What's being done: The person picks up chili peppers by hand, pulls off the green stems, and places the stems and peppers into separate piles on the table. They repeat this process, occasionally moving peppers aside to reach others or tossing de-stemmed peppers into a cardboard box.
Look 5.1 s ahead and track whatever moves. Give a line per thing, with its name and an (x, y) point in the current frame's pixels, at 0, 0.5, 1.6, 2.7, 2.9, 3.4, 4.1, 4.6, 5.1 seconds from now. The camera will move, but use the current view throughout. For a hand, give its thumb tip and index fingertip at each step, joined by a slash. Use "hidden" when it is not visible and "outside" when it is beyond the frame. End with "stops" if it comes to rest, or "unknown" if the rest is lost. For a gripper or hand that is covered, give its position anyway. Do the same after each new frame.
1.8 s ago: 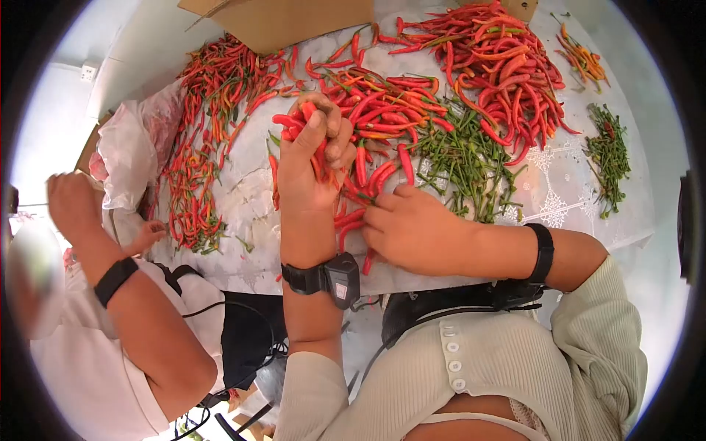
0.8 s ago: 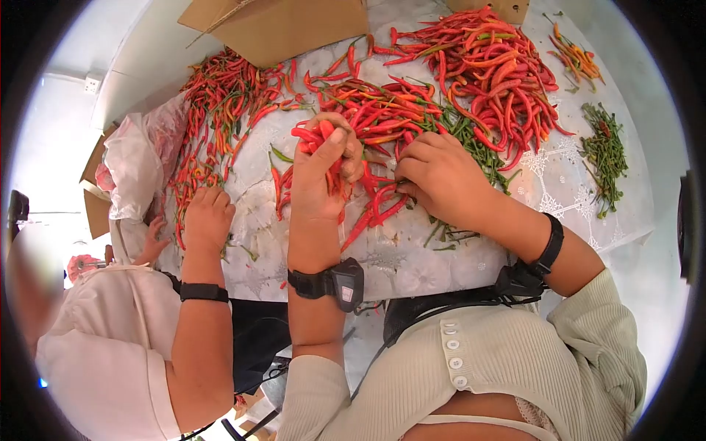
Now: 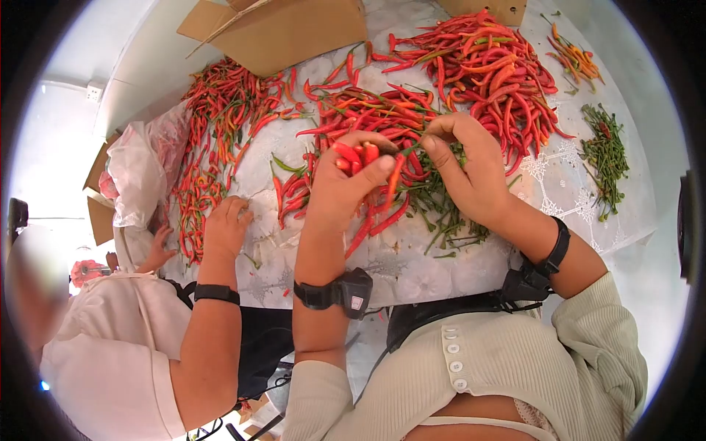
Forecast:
bunch of red chili peppers: (355, 161) (367, 164) (370, 167) (335, 154) (336, 153) (340, 152) (353, 156) (366, 162) (367, 164)
orange-red chili pepper: (394, 180) (387, 192) (378, 205) (353, 167) (354, 165) (358, 176) hidden hidden hidden
red chili pepper: hidden hidden hidden (397, 169) (397, 169) (395, 171) (389, 183) (391, 197) (383, 203)
left hand: (390, 158)/(382, 142) (401, 166)/(396, 150) (403, 177)/(400, 158) (343, 137)/(351, 127) (342, 134)/(352, 125) (352, 139)/(362, 127) (384, 154)/(376, 139) (404, 163)/(400, 151) (403, 172)/(400, 157)
right hand: (427, 145)/(433, 133) (418, 162)/(423, 146) (417, 149)/(411, 162) (412, 165)/(418, 160) (421, 182)/(426, 168) (419, 165)/(427, 153) (409, 190)/(414, 171) (415, 161)/(415, 153) (413, 159)/(410, 160)

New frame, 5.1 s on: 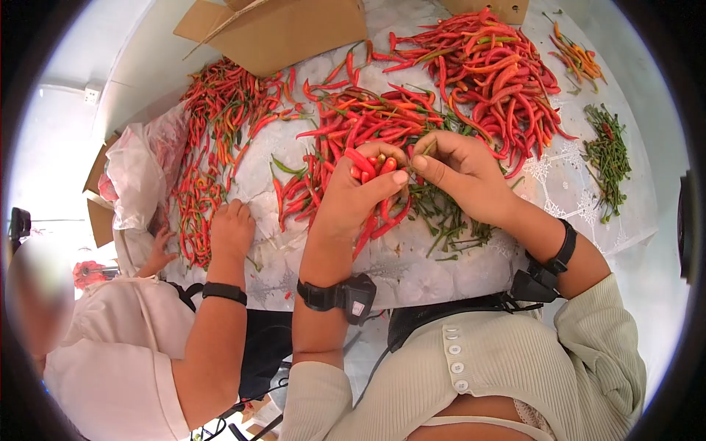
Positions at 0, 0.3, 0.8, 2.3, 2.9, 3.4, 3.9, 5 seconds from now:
bunch of red chili peppers: (368, 168) (369, 167) (349, 162) (341, 160) (335, 162) (325, 164) (336, 157) (366, 165)
red chili pepper: (385, 207) (384, 209) (369, 203) hidden hidden hidden hidden hidden
plump red chili pepper: hidden hidden (416, 168) (403, 136) (377, 159) (346, 170) hidden hidden
slender red chili pepper: hidden hidden hidden (382, 196) (382, 196) (382, 196) (384, 197) (393, 209)
left hand: (405, 176)/(403, 160) (406, 178)/(405, 161) (380, 165)/(379, 151) (366, 153)/(363, 140) (365, 158)/(361, 143) (334, 144)/(333, 135) (360, 146)/(356, 138) (401, 174)/(393, 157)
right hand: (416, 163)/(412, 164) (417, 155)/(410, 170) (438, 129)/(435, 144) (426, 154)/(431, 141) (410, 187)/(411, 171) (415, 204)/(414, 187) (411, 197)/(411, 187) (427, 174)/(428, 165)

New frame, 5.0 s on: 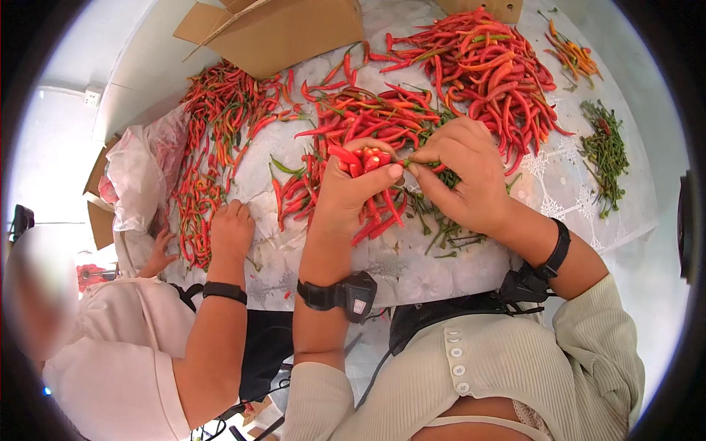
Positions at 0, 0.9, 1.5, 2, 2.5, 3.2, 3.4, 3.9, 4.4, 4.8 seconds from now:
bunch of red chili peppers: (363, 162) (369, 163) (365, 158) (370, 158) (361, 155) (349, 157) (342, 154) (350, 153) (440, 56) (514, 14)
slender red chili pepper: (390, 204) (407, 200) hidden hidden hidden hidden hidden hidden hidden hidden
curved red chili pepper: hidden hidden hidden (414, 139) (412, 113) hidden outside hidden hidden hidden
left hand: (398, 170)/(390, 154) (406, 160)/(394, 155) (398, 156)/(386, 141) (401, 163)/(388, 145) (391, 159)/(379, 141) (380, 149)/(376, 143) (369, 145)/(366, 141) (379, 146)/(373, 138) (470, 71)/(447, 49) (521, 28)/(511, 5)
right hand: (423, 170)/(424, 161) (435, 139)/(447, 136) (418, 166)/(413, 143) (436, 140)/(441, 126) (446, 111)/(449, 98) unknown

